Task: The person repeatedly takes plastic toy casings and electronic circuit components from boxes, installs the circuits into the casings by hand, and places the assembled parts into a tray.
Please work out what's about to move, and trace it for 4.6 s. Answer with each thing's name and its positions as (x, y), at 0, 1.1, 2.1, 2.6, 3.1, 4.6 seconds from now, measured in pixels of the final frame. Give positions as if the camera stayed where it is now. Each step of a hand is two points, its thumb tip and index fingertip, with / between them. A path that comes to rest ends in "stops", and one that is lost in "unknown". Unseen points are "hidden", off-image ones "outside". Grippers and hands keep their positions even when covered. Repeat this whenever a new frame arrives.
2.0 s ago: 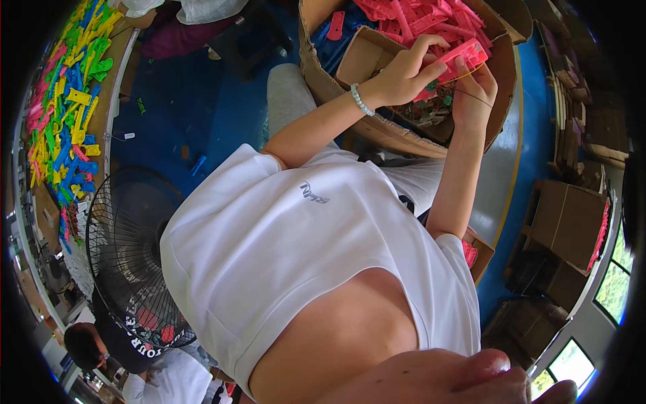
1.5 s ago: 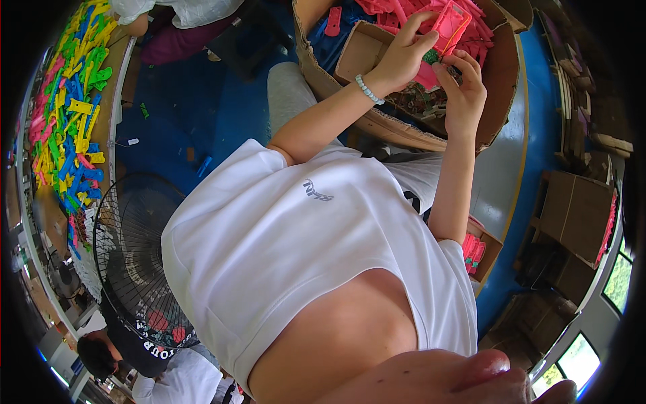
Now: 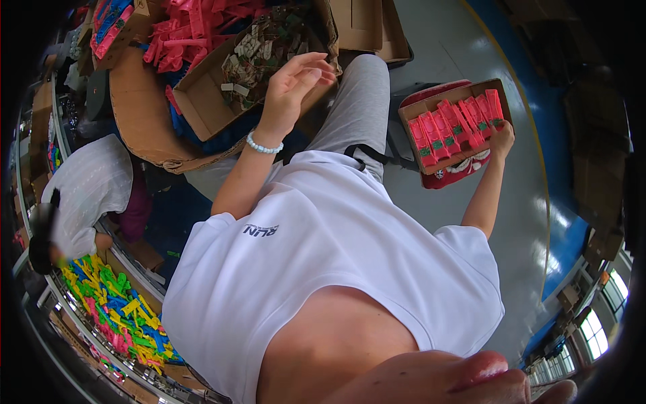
pink plastic toy casing: hidden hidden (155, 124) (156, 119) (157, 113) (126, 103)
left hand: (316, 71)/(326, 56) (197, 54)/(196, 54) (156, 123)/(157, 109) (159, 117)/(159, 106) (167, 109)/(165, 101) (119, 120)/(119, 94)
right hand: (493, 124)/(500, 121) (497, 52)/(497, 47) (210, 69)/(208, 63) (281, 11)/(282, 3) (265, 9)/(262, 2) (150, 88)/(146, 81)

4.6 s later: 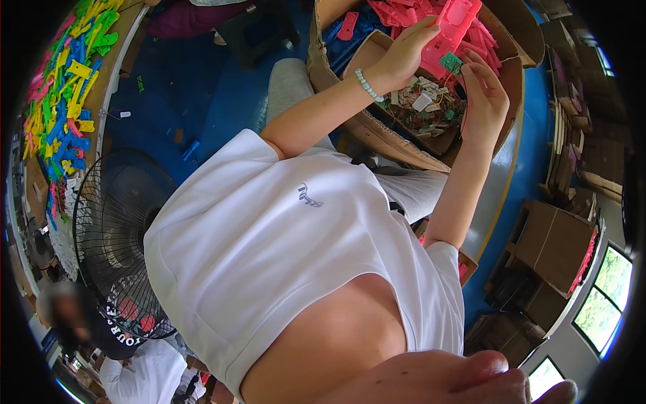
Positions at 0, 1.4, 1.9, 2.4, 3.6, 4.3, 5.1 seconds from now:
pink plastic toy casing: (450, 34) (473, 58) (478, 59) (455, 56) (463, 96) (458, 84) (448, 64)
green circuit board with wires: (451, 64) (459, 72) (469, 69) (454, 70) (446, 107) (436, 96) (438, 75)
left hand: (438, 26)/(452, 23) (456, 58)/(461, 41) (464, 51)/(467, 29) (456, 49)/(467, 41) (457, 77)/(473, 99) (453, 79)/(446, 74) (444, 50)/(450, 48)
right hand: (468, 68)/(469, 59) (472, 74)/(481, 64) (485, 85)/(491, 72) (500, 96)/(505, 91) (488, 76)/(502, 67) (478, 93)/(480, 71) (458, 92)/(461, 80)

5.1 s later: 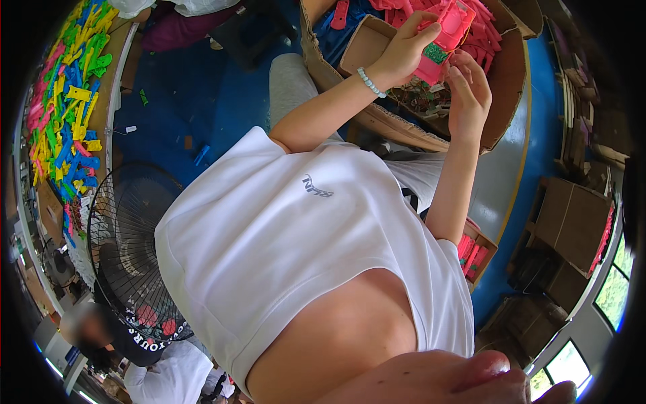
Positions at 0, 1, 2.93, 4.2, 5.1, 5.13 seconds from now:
pink plastic toy casing: (444, 41) (486, 222) hidden hidden hidden hidden
green circuit board with wires: (435, 54) (477, 230) hidden hidden hidden hidden
pink plastic toy casing: hidden hidden (455, 53) (367, 48) (420, 25) (422, 25)
green circuit board with wires: hidden hidden hidden (432, 56) (447, 30) (449, 31)
left hand: (438, 28)/(444, 24) (479, 182)/(489, 176) (406, 64)/(410, 45) (383, 45)/(378, 30) (439, 30)/(432, 19) (441, 31)/(434, 19)
right hand: (458, 70)/(460, 57) (471, 227)/(479, 232) (477, 75)/(479, 71) (431, 59)/(430, 56) (476, 82)/(472, 69) (476, 78)/(473, 66)

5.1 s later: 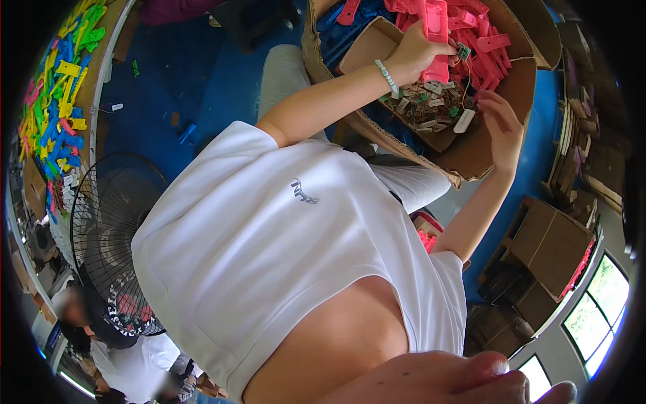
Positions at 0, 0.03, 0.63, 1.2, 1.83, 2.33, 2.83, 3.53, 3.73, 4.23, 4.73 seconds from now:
pink plastic toy casing: (435, 40) (437, 41) (458, 43) (468, 43) (459, 48) (462, 63) (473, 69) (474, 74) (479, 76) (466, 50) (452, 62)
green circuit board with wires: (462, 52) (465, 53) (480, 69) (480, 77) (481, 84) (457, 84) (454, 81) (458, 86) (468, 86) (460, 62) (438, 80)
left hand: (454, 51)/(449, 37) (456, 52)/(452, 37) (464, 68)/(468, 49) (473, 75)/(479, 59) (476, 82)/(478, 63) (462, 38)/(476, 50) (463, 70)/(477, 69) (461, 73)/(475, 61) (470, 70)/(483, 59) (465, 47)/(471, 18) (454, 56)/(462, 47)
right hand: (480, 113)/(479, 98) (482, 108)/(481, 95) (489, 70)/(485, 66) (490, 81)/(488, 70) (493, 91)/(495, 83) (473, 87)/(471, 81) (472, 84)/(473, 76) (473, 89)/(482, 85) (485, 93)/(493, 85) (437, 120)/(442, 110) (477, 123)/(485, 117)

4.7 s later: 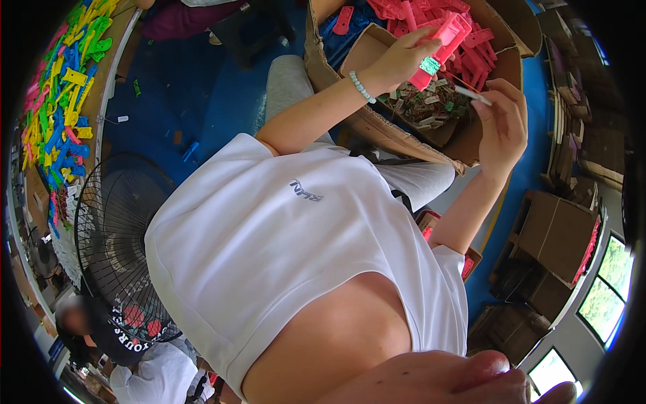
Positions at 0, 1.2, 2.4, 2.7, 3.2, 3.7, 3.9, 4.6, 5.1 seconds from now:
pink plastic toy casing: (440, 50) (440, 92) (473, 110) (485, 220) (416, 248) (426, 249) (437, 252) hidden hidden
green circuit board with wires: (430, 66) (427, 105) hidden hidden (407, 254) hidden hidden hidden hidden
pink plastic toy casing: hidden hidden hidden hidden hidden hidden hidden (409, 34) (360, 26)
left hand: (441, 44)/(447, 37) (443, 76)/(454, 79) (461, 117)/(463, 90) (459, 162)/(475, 149) (428, 101)/(431, 96) (421, 30)/(412, 18) (427, 32)/(422, 17) (409, 40)/(420, 38) (355, 11)/(368, 16)
right hand: (470, 97)/(476, 89) (483, 76)/(484, 63) (470, 111)/(478, 102) (489, 224)/(495, 224) (418, 243)/(422, 243) (425, 245)/(430, 244) (444, 244)/(449, 243) (396, 60)/(394, 56) (383, 84)/(389, 81)

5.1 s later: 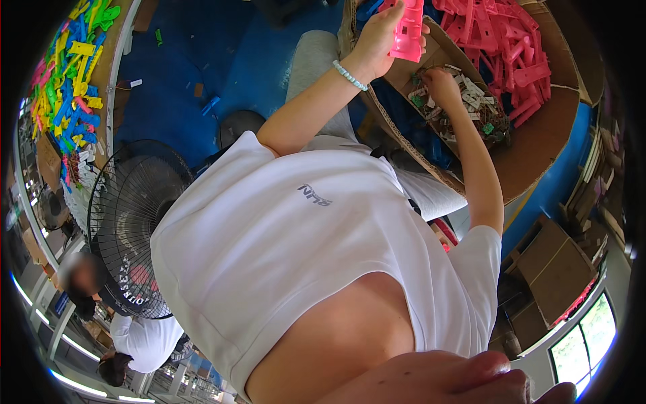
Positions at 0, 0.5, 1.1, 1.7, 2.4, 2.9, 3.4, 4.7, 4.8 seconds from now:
pink plastic toy casing: (408, 24) (488, 39) (499, 46) (515, 72) (531, 94) (530, 96) (530, 100) (518, 50) (514, 43)
green circuit board with wires: hidden (487, 77) (511, 71) (509, 98) (509, 104) (510, 106) (513, 100) (506, 55) (502, 49)
left hand: (404, 5)/(421, 13) (480, 68)/(476, 40) (511, 62)/(514, 54) (510, 67)/(515, 61) (519, 81)/(533, 73) (515, 94)/(526, 81) (516, 83)/(523, 77) (517, 37)/(534, 25) (509, 30)/(526, 15)
right hand: (422, 81)/(430, 79) (495, 84)/(494, 78) (516, 87)/(519, 75) (511, 105)/(517, 92) (524, 112)/(530, 102) (524, 114)/(533, 109) (527, 104)/(533, 93) (457, 83)/(474, 59) (451, 73)/(461, 57)

